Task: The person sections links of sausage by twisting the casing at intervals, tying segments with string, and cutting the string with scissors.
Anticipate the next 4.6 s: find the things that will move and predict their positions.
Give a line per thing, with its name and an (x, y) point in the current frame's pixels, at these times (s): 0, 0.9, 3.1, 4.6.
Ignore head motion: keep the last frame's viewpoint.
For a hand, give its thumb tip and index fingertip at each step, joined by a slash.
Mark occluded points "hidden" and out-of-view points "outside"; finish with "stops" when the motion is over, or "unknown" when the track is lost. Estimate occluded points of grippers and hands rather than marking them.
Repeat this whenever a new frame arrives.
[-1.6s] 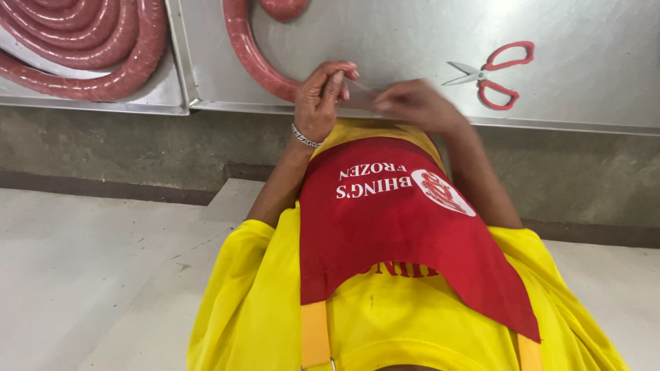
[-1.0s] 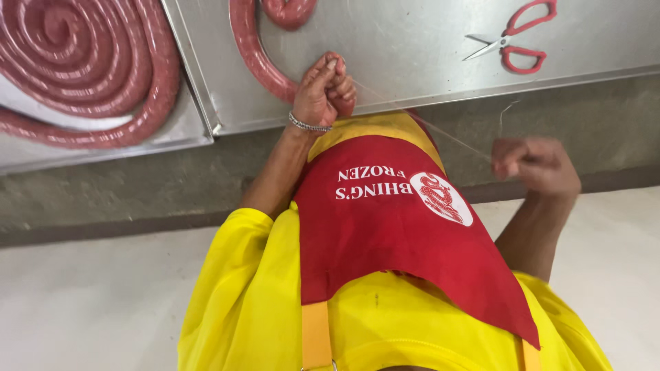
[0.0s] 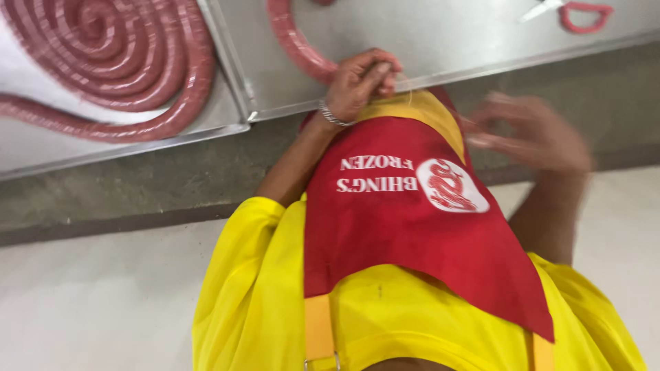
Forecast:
long pink sausage rope: (297, 49) (281, 59) (237, 73) (272, 70)
red-handled scissors: (567, 7) (567, 7) (509, 29) outside
thin white string: (428, 93) (405, 94) hidden (406, 77)
left hand: (388, 65)/(397, 68) (394, 83)/(401, 72) (342, 3)/outside (401, 54)/(401, 64)
right hand: (487, 148)/(480, 134) (408, 77)/(411, 82) (517, 45)/(533, 32) (416, 72)/(427, 66)

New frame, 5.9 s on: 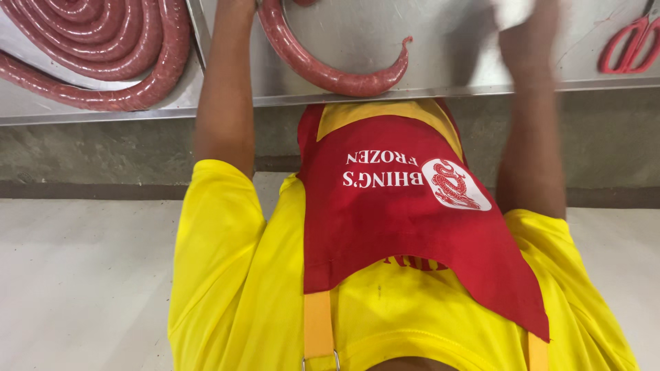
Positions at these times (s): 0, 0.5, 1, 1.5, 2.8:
long pink sausage rope: hidden (328, 59) (425, 5) (375, 75) (344, 47)
right hand: (498, 15)/outside (374, 90)/(352, 51) (635, 41)/(628, 13) (428, 73)/(434, 59) (434, 85)/(440, 49)

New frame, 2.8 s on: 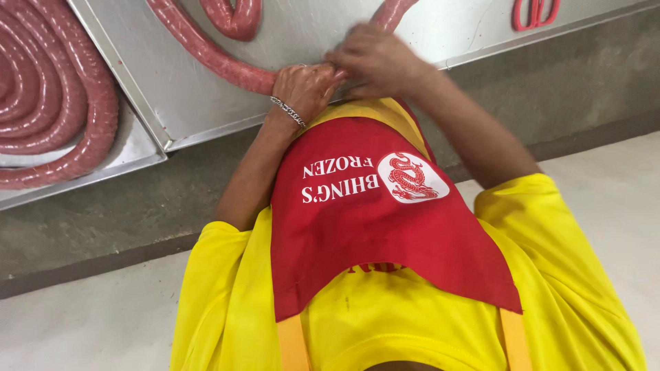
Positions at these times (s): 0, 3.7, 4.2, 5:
long pink sausage rope: (253, 78) (209, 109) (202, 101) (206, 109)
left hand: (344, 81)/(325, 81) (306, 58)/(313, 64) (260, 55)/(282, 71) (300, 39)/(308, 60)

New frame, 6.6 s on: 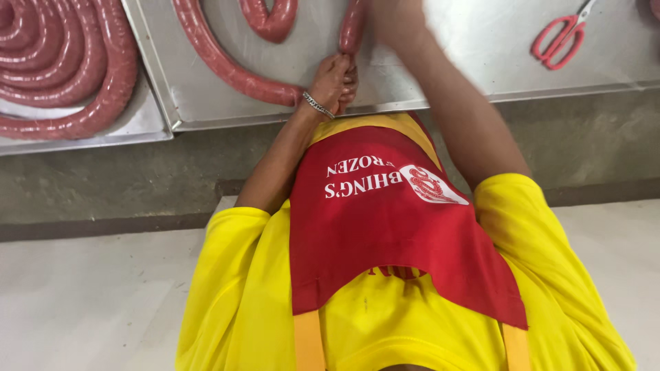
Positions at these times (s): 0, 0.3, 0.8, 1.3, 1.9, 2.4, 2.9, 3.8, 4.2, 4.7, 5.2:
long pink sausage rope: (239, 78) (237, 83) (214, 73) (234, 77) (246, 85) (232, 85) (243, 70) (234, 71) (220, 79) (222, 65) (253, 65)
thin white string: hidden (501, 107) (481, 156) (541, 72) (473, 128) (484, 160) (477, 154) (464, 141) (508, 131) (496, 115) (354, 90)
short curved sausage link: hidden outside outside (347, 7) (343, 15) (363, 13) (357, 9) (344, 13) (336, 15) (393, 8) (393, 8)
left hand: (350, 55)/(348, 68) (344, 51)/(350, 60) (338, 42)/(341, 56) (349, 47)/(351, 66) (356, 46)/(358, 45) (351, 61)/(353, 62) (356, 56)/(358, 50) (339, 21)/(342, 24) (344, 36)/(325, 23) (334, 55)/(344, 59) (348, 60)/(354, 57)

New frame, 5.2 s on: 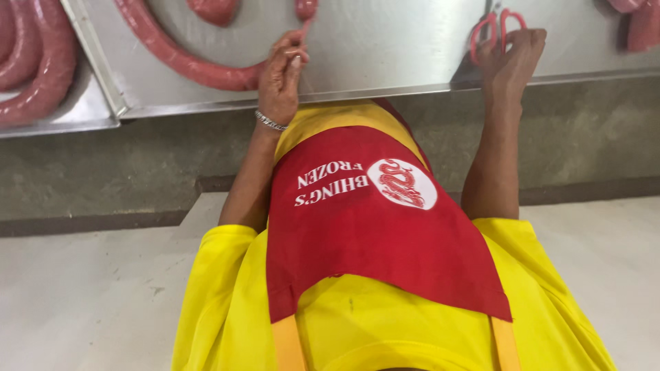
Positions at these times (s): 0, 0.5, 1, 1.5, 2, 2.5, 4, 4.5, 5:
long pink sausage rope: (186, 64) (192, 69) (186, 77) (179, 82) (188, 69) (188, 69) (203, 81) (211, 78) (270, 73)
red-handled scissors: (495, 29) (331, 67) (500, 41) (519, 38) stops
thin white string: (306, 88) hidden hidden hidden hidden (419, 27) hidden (515, 62) (515, 62)
left hand: (297, 57)/(303, 53) (303, 59)/(310, 60) (325, 59)/(332, 53) (337, 32)/(348, 24) (365, 68)/(374, 66) (388, 105)/(396, 102) (292, 109)/(270, 85) (290, 101)/(273, 69) (316, 95)/(288, 70)
right hand: (479, 55)/(500, 46) (347, 90)/(365, 68) (498, 59)/(512, 53) (359, 76)/(343, 71) (364, 85)/(362, 73) (433, 48)/(460, 7) unknown

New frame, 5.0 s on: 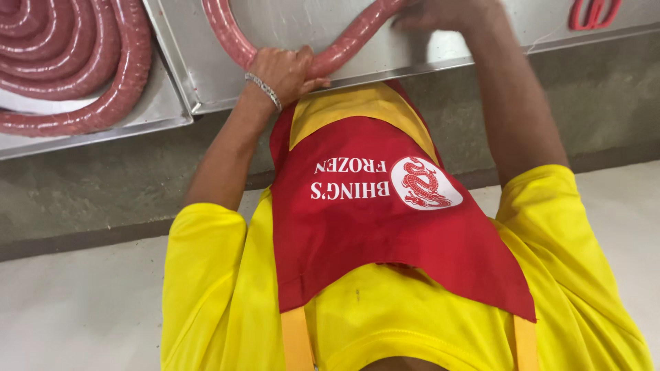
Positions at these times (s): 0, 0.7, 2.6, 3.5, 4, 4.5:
long pink sausage rope: (278, 70) (302, 65) (250, 76) (200, 67) (192, 77) (183, 81)
thin white string: (538, 41) (538, 41) hidden hidden hidden (446, 60)
left hand: (327, 88)/(297, 64) (308, 89)/(276, 67) (299, 66)/(291, 54) (250, 41)/(274, 43) (257, 32)/(285, 25) (262, 22)/(284, 40)
right hand: (399, 31)/(396, 15) (347, 47)/(355, 36) outside outside unknown

